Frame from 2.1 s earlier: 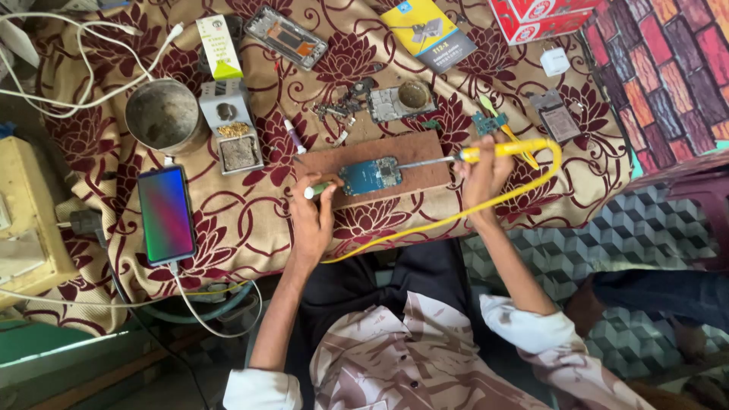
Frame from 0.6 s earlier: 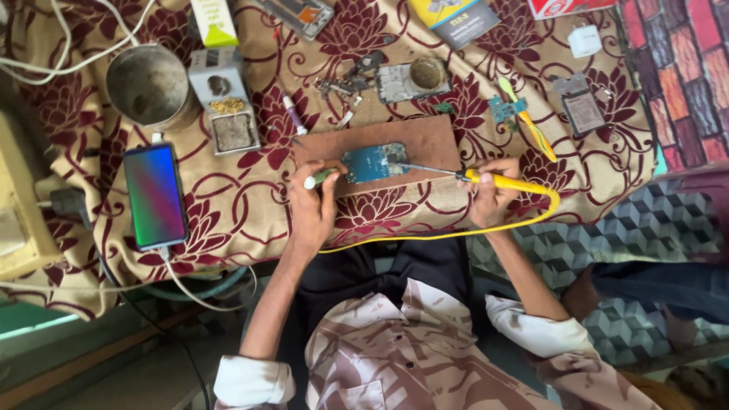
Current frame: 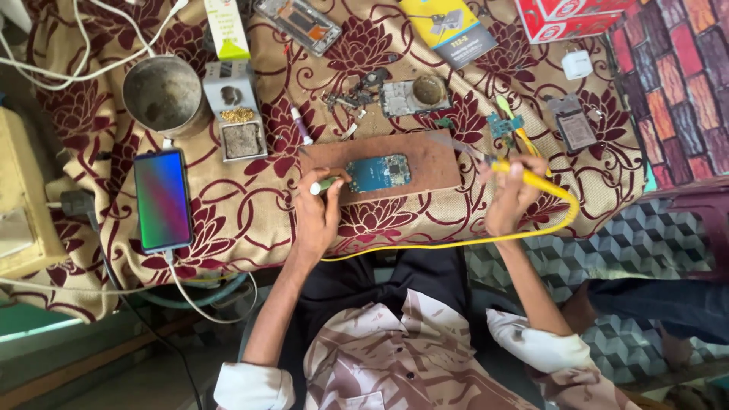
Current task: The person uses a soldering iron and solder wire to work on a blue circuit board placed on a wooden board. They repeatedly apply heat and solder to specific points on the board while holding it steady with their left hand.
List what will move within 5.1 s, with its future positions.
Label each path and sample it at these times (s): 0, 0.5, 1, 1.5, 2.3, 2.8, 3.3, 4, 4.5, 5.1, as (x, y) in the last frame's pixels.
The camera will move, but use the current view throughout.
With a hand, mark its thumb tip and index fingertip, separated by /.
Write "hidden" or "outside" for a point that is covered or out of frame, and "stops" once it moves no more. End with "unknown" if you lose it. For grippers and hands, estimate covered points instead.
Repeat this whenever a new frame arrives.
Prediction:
right hand: (517, 167)/(512, 164) (474, 116)/(474, 117) (478, 112)/(474, 112) (521, 170)/(496, 162) (502, 169)/(483, 172) stops

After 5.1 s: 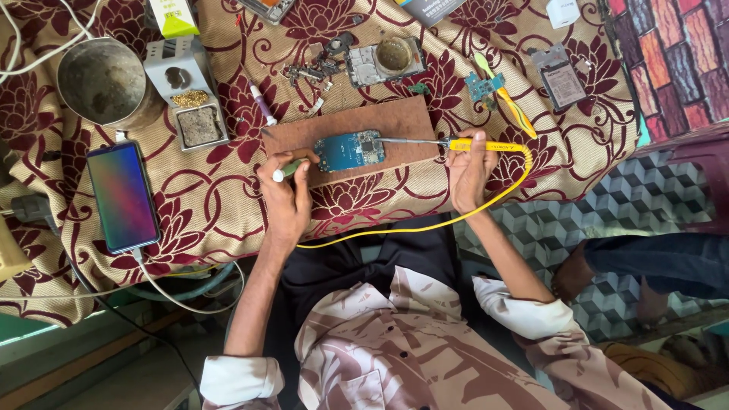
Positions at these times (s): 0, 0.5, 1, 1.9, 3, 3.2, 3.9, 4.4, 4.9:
right hand: (483, 134)/(462, 140) (479, 135)/(461, 141) (481, 136)/(462, 140) (480, 136)/(461, 141) (471, 137)/(460, 144) (471, 137)/(460, 145) (460, 70)/(447, 80) (484, 116)/(473, 104) (477, 143)/(454, 145)

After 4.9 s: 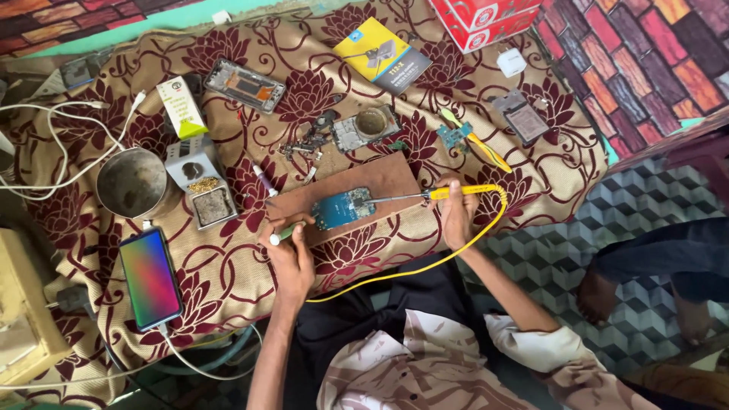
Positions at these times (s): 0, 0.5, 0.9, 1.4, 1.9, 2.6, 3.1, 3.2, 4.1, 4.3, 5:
right hand: (456, 185)/(437, 190) (449, 185)/(436, 187) (457, 183)/(442, 179) (466, 173)/(449, 178) (455, 181)/(439, 185) (447, 185)/(437, 188) (454, 184)/(440, 187) (454, 184)/(439, 187) stops

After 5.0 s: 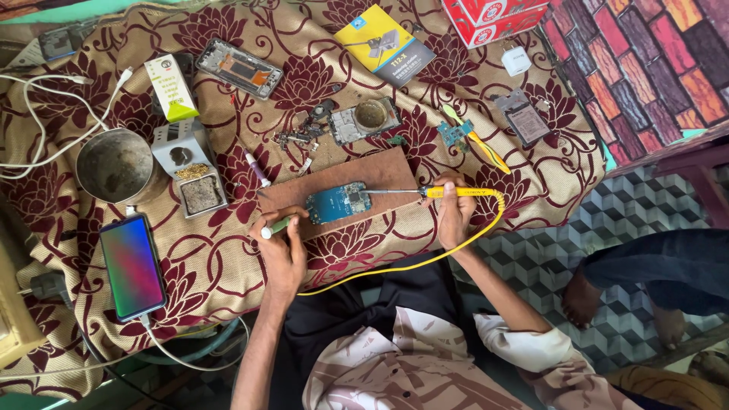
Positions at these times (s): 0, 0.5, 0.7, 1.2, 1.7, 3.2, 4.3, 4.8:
right hand: (449, 185)/(434, 190) (443, 186)/(434, 188) (441, 186)/(434, 192) (432, 194)/(435, 203) (403, 187)/(417, 195) (411, 134)/(409, 124) (465, 195)/(443, 192) (449, 198)/(435, 196)

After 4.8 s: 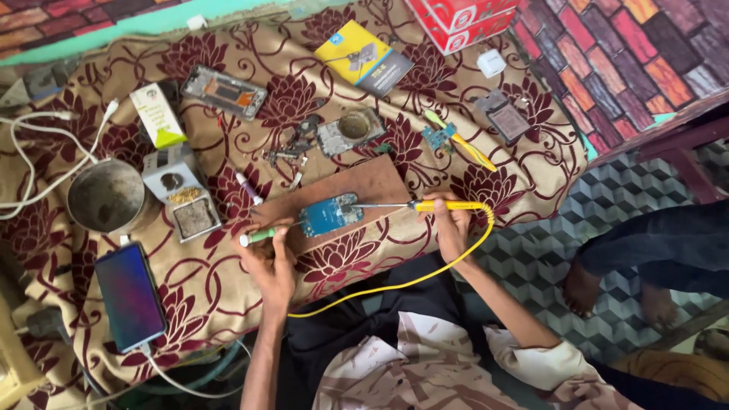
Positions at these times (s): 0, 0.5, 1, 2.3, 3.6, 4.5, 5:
left hand: (279, 232)/(261, 227) (271, 233)/(251, 224) (281, 232)/(273, 231) (280, 232)/(279, 231) stops
right hand: (438, 200)/(425, 199) (437, 191)/(422, 187) (449, 189)/(431, 186) (456, 190)/(434, 188) (451, 195)/(431, 192) (443, 197)/(425, 196) (443, 197)/(427, 196)

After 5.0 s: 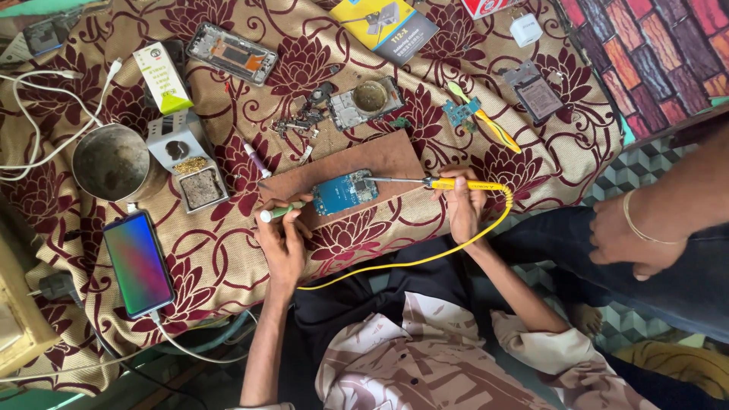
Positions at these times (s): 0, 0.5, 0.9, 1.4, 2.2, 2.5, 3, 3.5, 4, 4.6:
right hand: (461, 179)/(444, 177) (456, 180)/(445, 181) (436, 169)/(434, 169) (383, 158)/(407, 172) (432, 151)/(447, 172) (430, 159)/(440, 178) (475, 137)/(461, 145) (424, 105)/(421, 115) (451, 122)/(439, 122) (479, 158)/(456, 165)

